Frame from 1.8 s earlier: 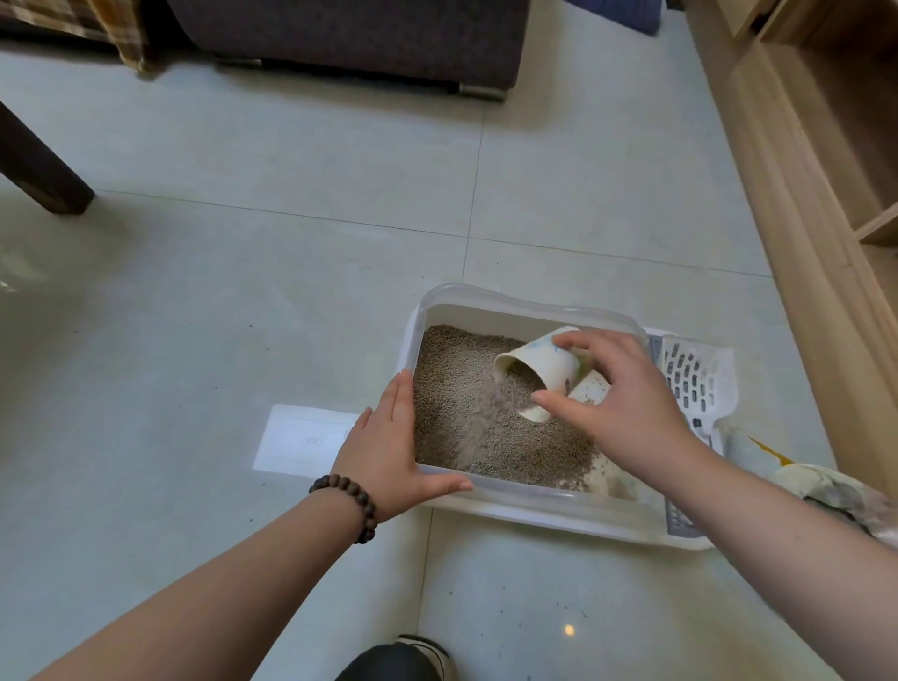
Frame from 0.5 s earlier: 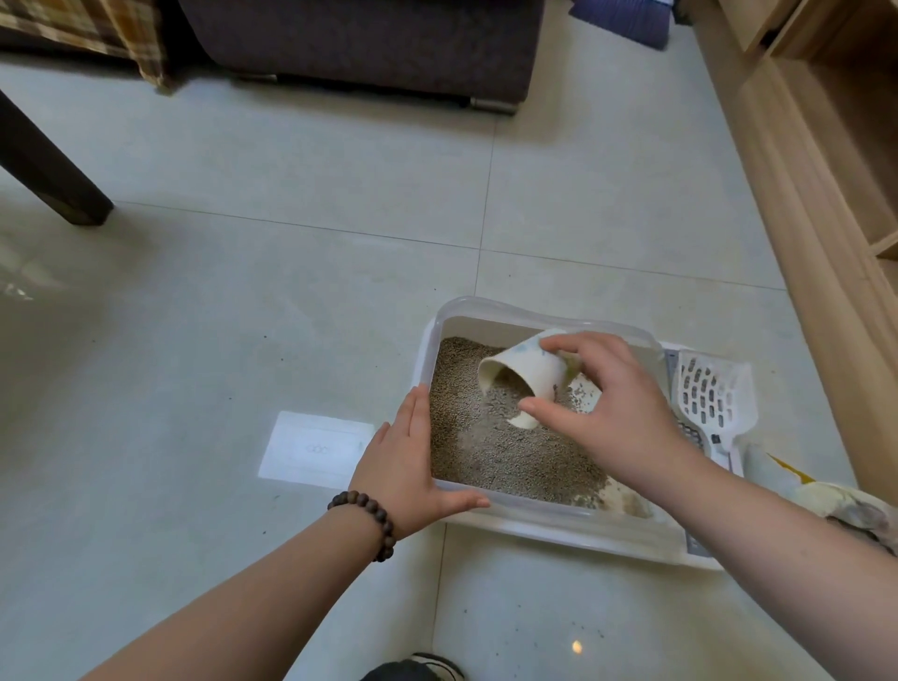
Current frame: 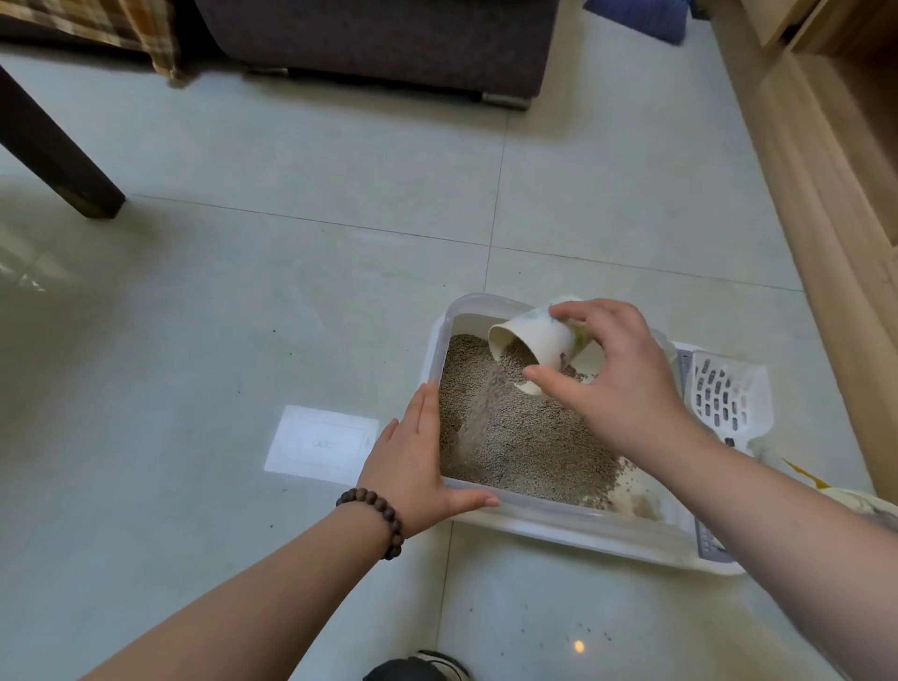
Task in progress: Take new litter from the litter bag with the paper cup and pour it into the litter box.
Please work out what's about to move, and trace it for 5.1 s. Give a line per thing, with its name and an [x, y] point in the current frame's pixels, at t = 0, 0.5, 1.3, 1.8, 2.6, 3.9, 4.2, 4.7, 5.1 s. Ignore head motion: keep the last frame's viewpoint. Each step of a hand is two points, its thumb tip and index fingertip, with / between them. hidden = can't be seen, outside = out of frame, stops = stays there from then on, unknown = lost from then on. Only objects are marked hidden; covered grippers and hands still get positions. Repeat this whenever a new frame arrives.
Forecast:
white paper cup: [539, 341] [548, 290] [607, 334] [643, 407] [647, 421] outside outside outside outside
left hand: [499, 499]/[431, 374] [499, 500]/[431, 375] [499, 499]/[432, 376] [501, 498]/[434, 374] [500, 497]/[436, 374] outside outside outside outside
right hand: [524, 373]/[543, 313] [528, 304]/[557, 252] [591, 356]/[617, 304] [623, 438]/[647, 385] [631, 478]/[642, 415] outside unknown

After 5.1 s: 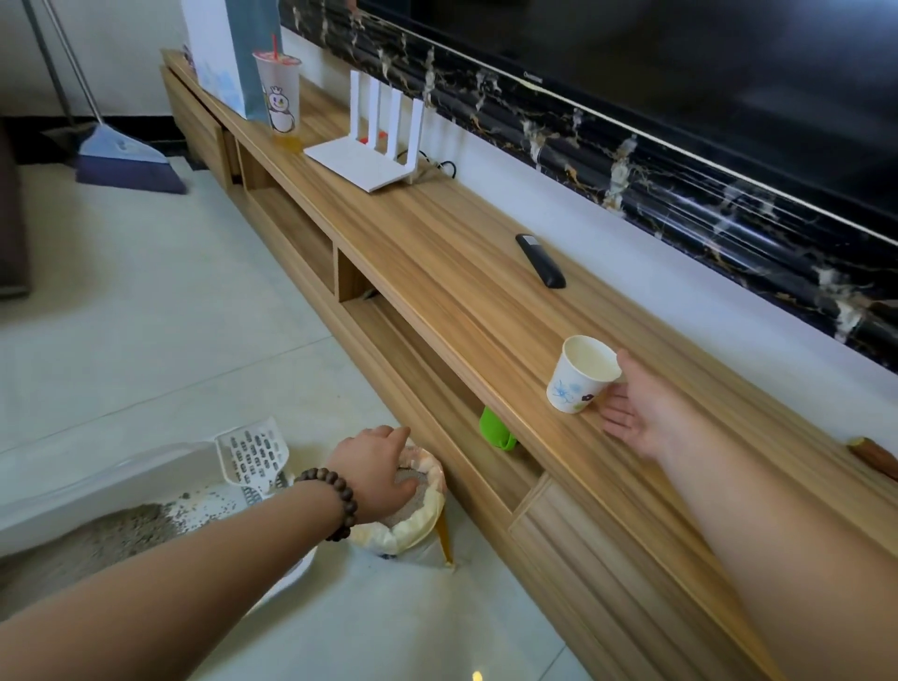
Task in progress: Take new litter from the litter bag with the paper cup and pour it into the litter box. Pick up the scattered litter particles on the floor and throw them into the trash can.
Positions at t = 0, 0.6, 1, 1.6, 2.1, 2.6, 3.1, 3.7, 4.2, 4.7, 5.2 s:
white paper cup: [581, 374] [576, 397] hidden hidden hidden hidden hidden hidden hidden hidden hidden
left hand: [421, 468]/[412, 422] [213, 563]/[187, 482] outside/[133, 672] outside outside outside outside outside outside/[211, 669] outside outside
right hand: [614, 350]/[607, 379] [374, 512]/[401, 459] [258, 679]/[282, 615] outside outside outside outside/[257, 680] outside outside outside outside

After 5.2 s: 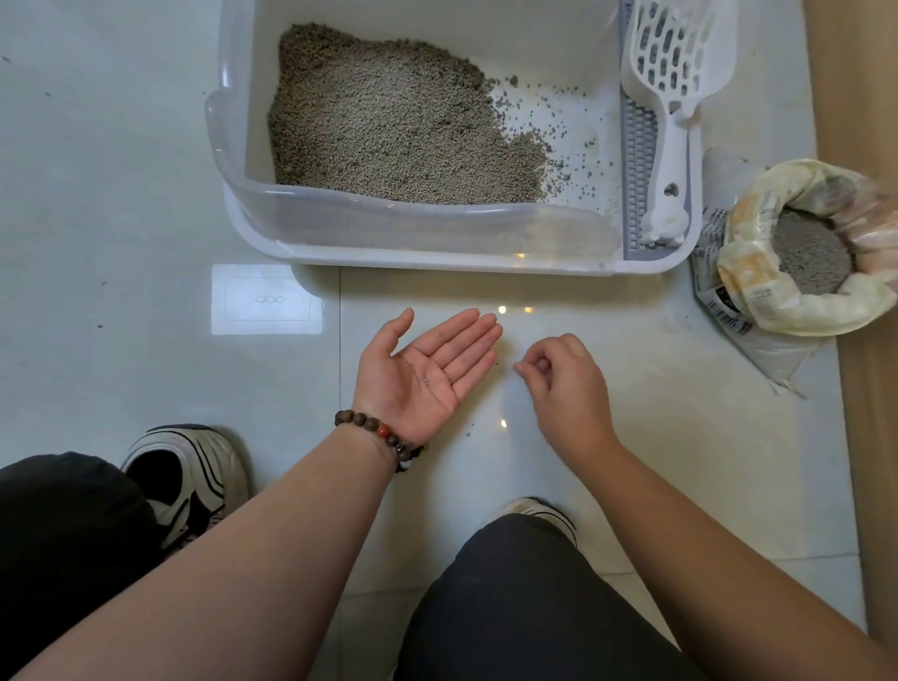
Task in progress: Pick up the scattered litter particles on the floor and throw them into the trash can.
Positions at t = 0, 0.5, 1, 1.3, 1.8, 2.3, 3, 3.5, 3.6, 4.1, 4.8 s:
small bunch of gray litter particles: [424, 379] [433, 364] [381, 374] [378, 373] [414, 373] [362, 373] [370, 372] [374, 363] [362, 362] stops
left hand: [429, 311]/[490, 322] [433, 292]/[501, 301] [385, 307]/[444, 312] [382, 304]/[441, 308] [411, 299]/[480, 308] [360, 300]/[423, 304] [374, 302]/[438, 306] [374, 286]/[444, 291] [363, 286]/[429, 289] stops
right hand: [520, 362]/[525, 366] [479, 364]/[471, 361] [493, 364]/[502, 359] [495, 360]/[502, 365] [440, 368]/[434, 369] [473, 378]/[484, 376] [455, 364]/[467, 373] [510, 350]/[507, 343] [498, 389]/[505, 380] [468, 441]/[479, 435] [507, 361]/[504, 357]

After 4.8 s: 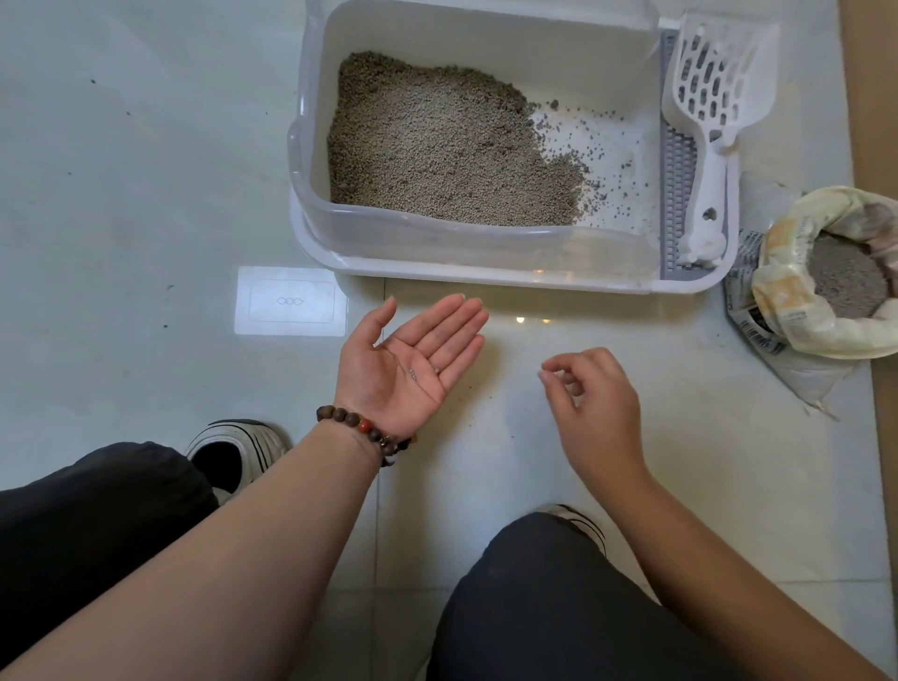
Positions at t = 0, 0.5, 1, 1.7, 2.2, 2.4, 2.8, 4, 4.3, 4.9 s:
small bunch of gray litter particles: [410, 372] [392, 374] [382, 371] [368, 367] [377, 364] [376, 358] [366, 359] [344, 363] [335, 365] [320, 363]
left hand: [412, 300]/[474, 306] [395, 304]/[454, 306] [405, 310]/[468, 313] [365, 297]/[422, 294] [370, 292]/[433, 290] [371, 287]/[436, 286] [364, 288]/[422, 286] [343, 294]/[400, 294] [335, 296]/[391, 296] [356, 295]/[420, 294]
right hand: [544, 372]/[541, 368] [486, 398]/[495, 397] [414, 376]/[418, 380] [469, 385]/[478, 380] [407, 360]/[416, 364] [391, 362]/[393, 359] [510, 373]/[509, 366] [459, 399]/[462, 405] [455, 408]/[460, 411] [359, 368]/[366, 371]

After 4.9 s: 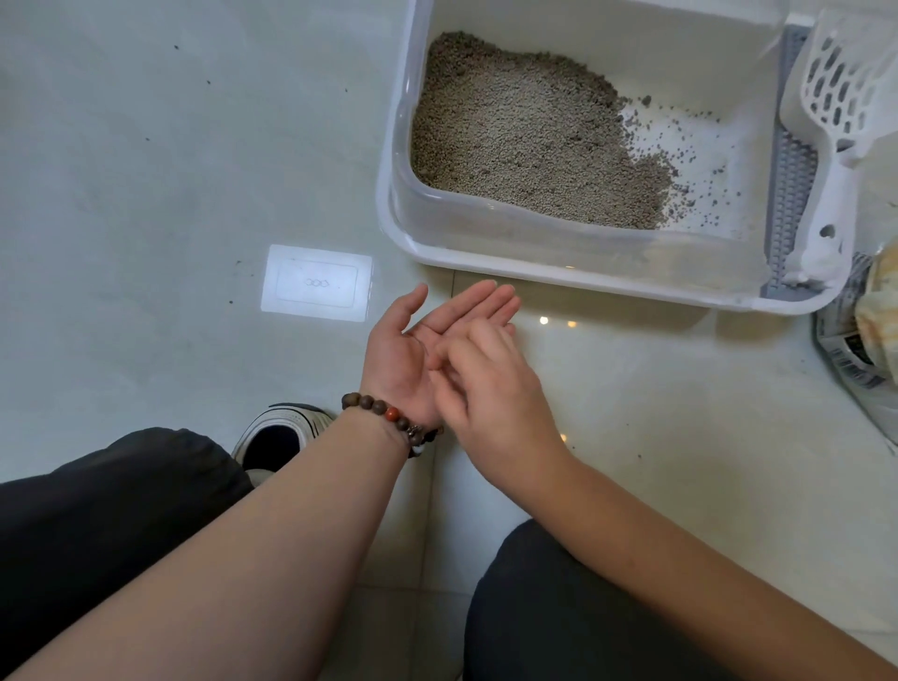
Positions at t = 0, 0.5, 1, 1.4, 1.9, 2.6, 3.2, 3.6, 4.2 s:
small bunch of gray litter particles: [395, 355] [382, 352] [387, 357] [444, 374] [508, 393] [539, 382] [492, 386] [492, 390] [550, 385]
left hand: [440, 287]/[505, 292] [378, 279]/[435, 277] [387, 285]/[444, 286] [450, 300]/[510, 307] [524, 322]/[580, 335] [557, 313]/[613, 328] [506, 319]/[563, 332] [502, 320]/[559, 333] [568, 310]/[633, 321]
right hand: [441, 364]/[441, 367] [481, 370]/[491, 360] [473, 378]/[478, 376] [465, 368]/[481, 383] [655, 419]/[650, 422] [635, 460]/[644, 462] [580, 448]/[583, 450] [582, 446]/[580, 457] [576, 389]/[568, 382]

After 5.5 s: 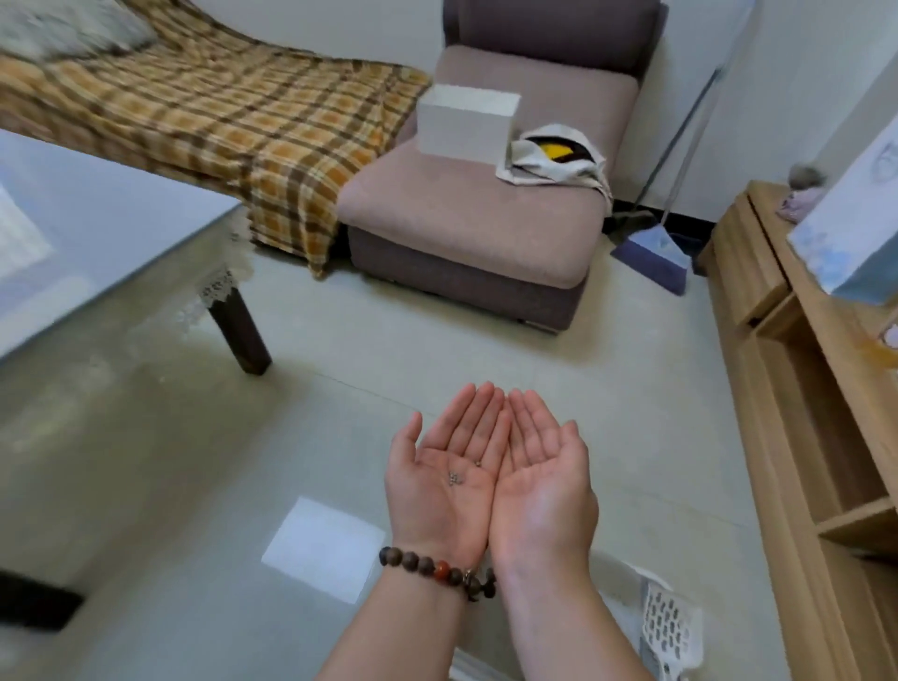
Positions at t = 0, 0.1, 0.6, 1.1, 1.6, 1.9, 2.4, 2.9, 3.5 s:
small bunch of gray litter particles: [455, 479] [409, 429] hidden hidden hidden hidden hidden hidden hidden
left hand: [427, 412]/[480, 398] [371, 349]/[439, 334] unknown
right hand: [563, 423]/[521, 394] [537, 353]/[485, 323] unknown

